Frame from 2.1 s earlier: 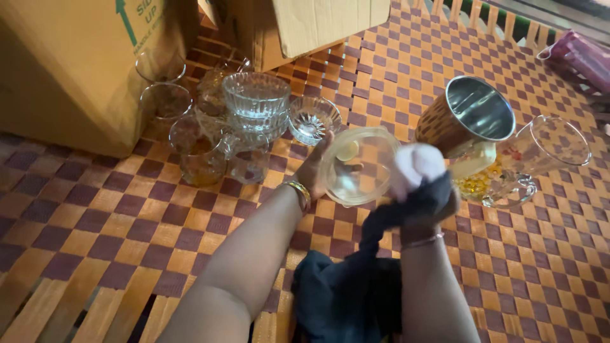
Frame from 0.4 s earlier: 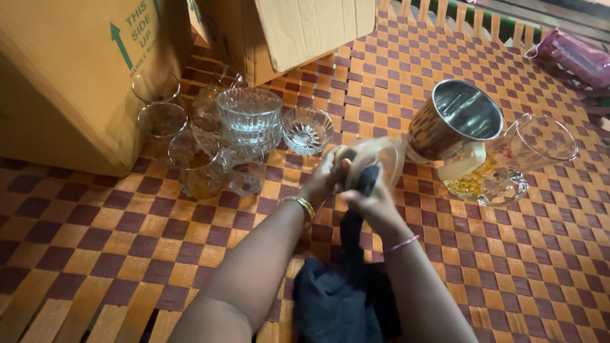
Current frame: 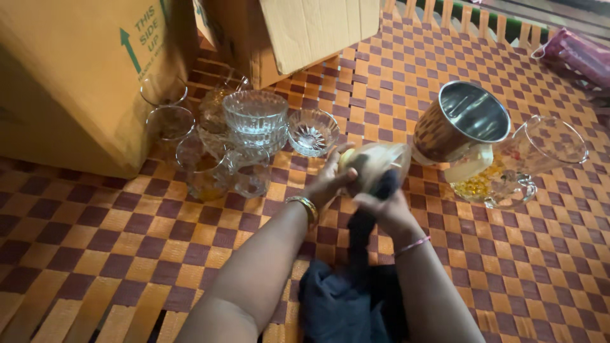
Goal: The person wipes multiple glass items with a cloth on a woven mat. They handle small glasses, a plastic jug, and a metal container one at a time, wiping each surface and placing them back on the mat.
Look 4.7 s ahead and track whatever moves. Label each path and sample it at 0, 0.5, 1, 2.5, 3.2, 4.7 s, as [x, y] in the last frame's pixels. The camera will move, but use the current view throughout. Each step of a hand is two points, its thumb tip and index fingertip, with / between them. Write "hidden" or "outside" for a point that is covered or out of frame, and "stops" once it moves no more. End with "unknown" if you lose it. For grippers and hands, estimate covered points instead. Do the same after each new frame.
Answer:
clear plastic dome lid with yellow knob: [377, 166] [372, 166] [362, 166] [385, 159] [388, 144] [377, 152]
dark cloth with pale pink end: [356, 267] [351, 269] [366, 267] [381, 264] [358, 265] [366, 265]
left hand: [351, 171]/[351, 142] [339, 159]/[342, 138] [325, 147]/[358, 144] [350, 165]/[363, 153] [371, 165]/[365, 165] [367, 159]/[359, 153]
right hand: [357, 199]/[358, 173] [340, 210]/[340, 187] [380, 176]/[390, 160] [431, 165]/[436, 159] [364, 185]/[381, 165] [411, 171]/[420, 153]

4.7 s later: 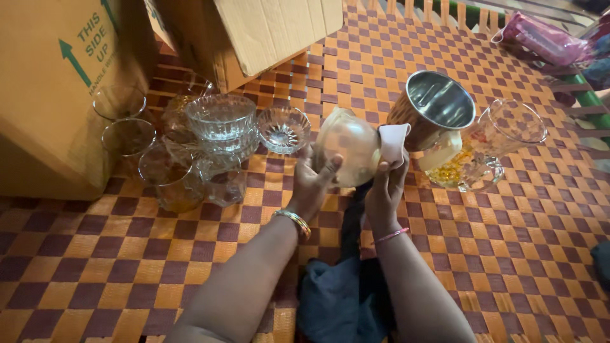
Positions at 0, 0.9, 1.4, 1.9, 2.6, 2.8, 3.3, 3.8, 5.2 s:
clear plastic dome lid with yellow knob: [348, 148] [346, 137] [365, 158] [302, 105] [287, 108] stops
dark cloth with pale pink end: [347, 262] [339, 268] [348, 267] [352, 256] [345, 252] [358, 264] [356, 268] [335, 283] [346, 267]
steel mixer jar with cream handle: [431, 112] [431, 112] [431, 112] [431, 112] [431, 112] [412, 108] [415, 114] [358, 129] [368, 162]
left hand: [338, 156]/[331, 150] [324, 149]/[326, 144] [355, 163]/[338, 170] [321, 142]/[316, 136] [344, 182]/[346, 172] [340, 175]/[338, 169] [340, 168]/[338, 156] [350, 185]/[343, 144] [329, 161]/[359, 165]
right hand: [384, 163]/[391, 145] [332, 180]/[326, 174] [398, 151]/[378, 140] [384, 158]/[375, 154] [419, 154]/[423, 136] [402, 145]/[403, 128] [399, 140]/[396, 137] [326, 178]/[334, 179] [371, 160]/[376, 143]

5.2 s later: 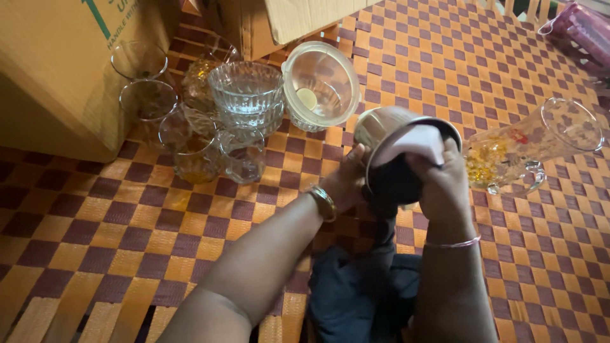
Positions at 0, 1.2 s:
dark cloth with pale pink end: [372, 262] [365, 274]
left hand: [361, 147]/[392, 155] [380, 167]/[360, 106]
right hand: [413, 151]/[420, 133] [385, 162]/[377, 148]

